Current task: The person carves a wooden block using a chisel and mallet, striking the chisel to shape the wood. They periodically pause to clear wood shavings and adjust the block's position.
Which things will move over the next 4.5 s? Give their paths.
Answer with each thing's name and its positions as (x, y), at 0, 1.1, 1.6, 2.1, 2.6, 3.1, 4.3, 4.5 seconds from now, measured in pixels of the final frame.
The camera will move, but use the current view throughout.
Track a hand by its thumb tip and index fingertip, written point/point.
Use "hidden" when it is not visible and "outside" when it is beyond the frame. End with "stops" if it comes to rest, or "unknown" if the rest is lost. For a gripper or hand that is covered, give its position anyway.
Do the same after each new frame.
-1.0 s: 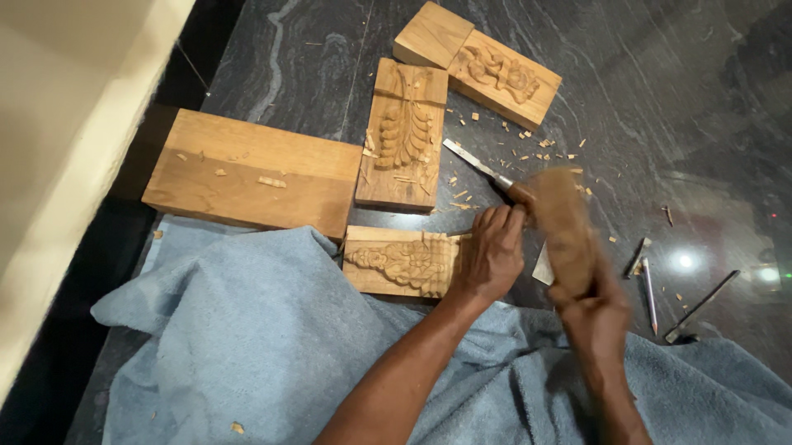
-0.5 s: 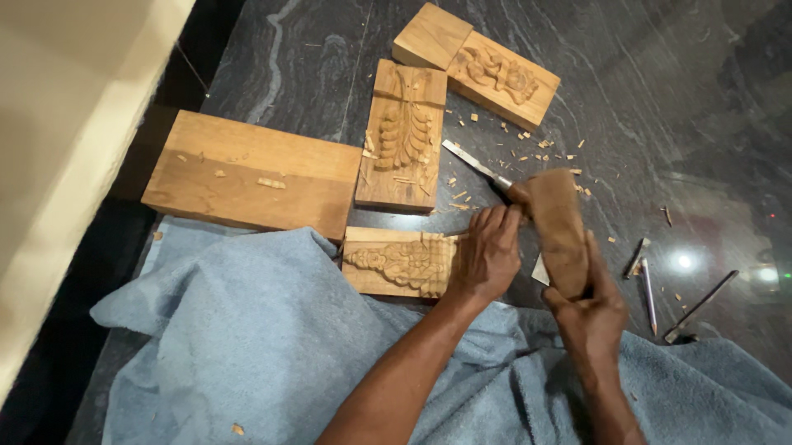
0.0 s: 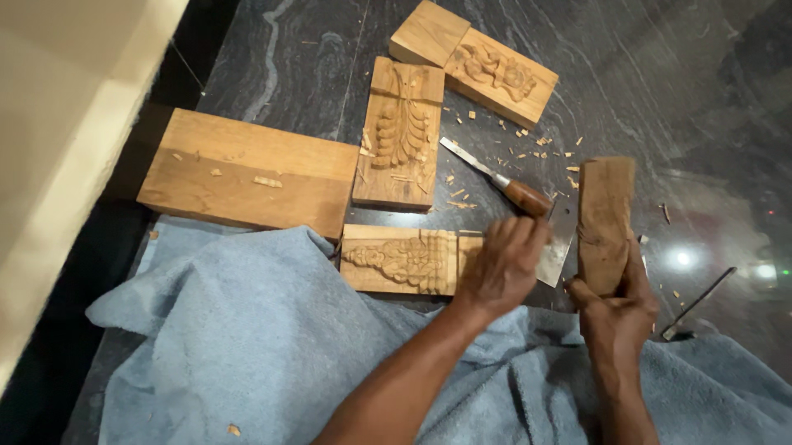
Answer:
wooden block mallet: (605, 224) (560, 230) (566, 231) (600, 223) (583, 227) (595, 226) (585, 230) (583, 231)
thin metal carving chisel: (478, 234) (462, 232) (459, 233) (464, 233) (460, 233) (472, 236) (462, 241) (463, 240)
left hand: (536, 244)/(546, 225) (514, 234)/(521, 217) (510, 228)/(513, 212) (519, 238)/(526, 217) (515, 227)/(519, 216) (526, 247)/(539, 229) (516, 245)/(527, 235) (515, 241)/(523, 227)
right hand: (576, 281)/(625, 229) (550, 291)/(597, 235) (546, 290)/(590, 233) (574, 280)/(620, 231) (560, 286)/(609, 229) (570, 286)/(627, 234) (566, 288)/(620, 233) (567, 287)/(620, 231)

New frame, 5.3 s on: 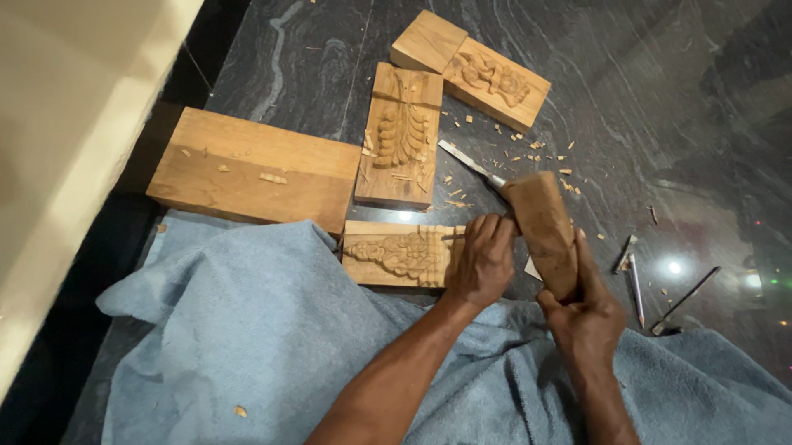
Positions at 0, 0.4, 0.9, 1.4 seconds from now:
wooden block mallet: (546, 235) (545, 234) (549, 238) (582, 228)
right hand: (546, 289)/(589, 233) (542, 290)/(583, 234) (540, 287)/(572, 239) (559, 281)/(605, 234)

